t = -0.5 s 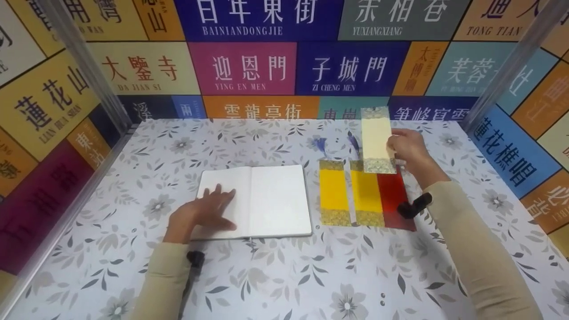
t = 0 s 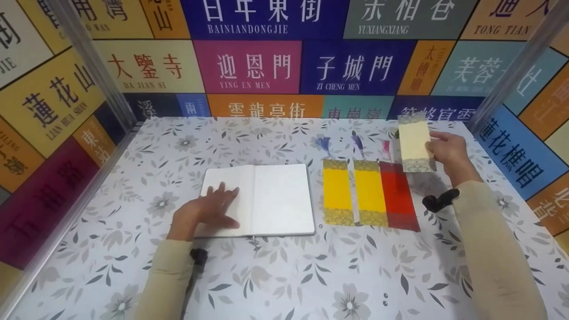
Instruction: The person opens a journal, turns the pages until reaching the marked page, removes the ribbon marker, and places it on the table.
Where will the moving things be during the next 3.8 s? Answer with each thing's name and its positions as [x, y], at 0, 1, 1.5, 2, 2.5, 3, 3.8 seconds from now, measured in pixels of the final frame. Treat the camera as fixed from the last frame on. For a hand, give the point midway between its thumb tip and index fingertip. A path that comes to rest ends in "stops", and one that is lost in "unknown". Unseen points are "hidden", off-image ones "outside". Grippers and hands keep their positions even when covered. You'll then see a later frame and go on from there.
cream bookmark with black tassel: [399, 160] [431, 198] stops
journal with blank white pages: [254, 199] [254, 199] [254, 199] [254, 200] [253, 199] [254, 197] [268, 194]
left hand: [243, 201] [243, 201] [243, 200] [231, 195] [214, 185] [209, 174] [255, 154]

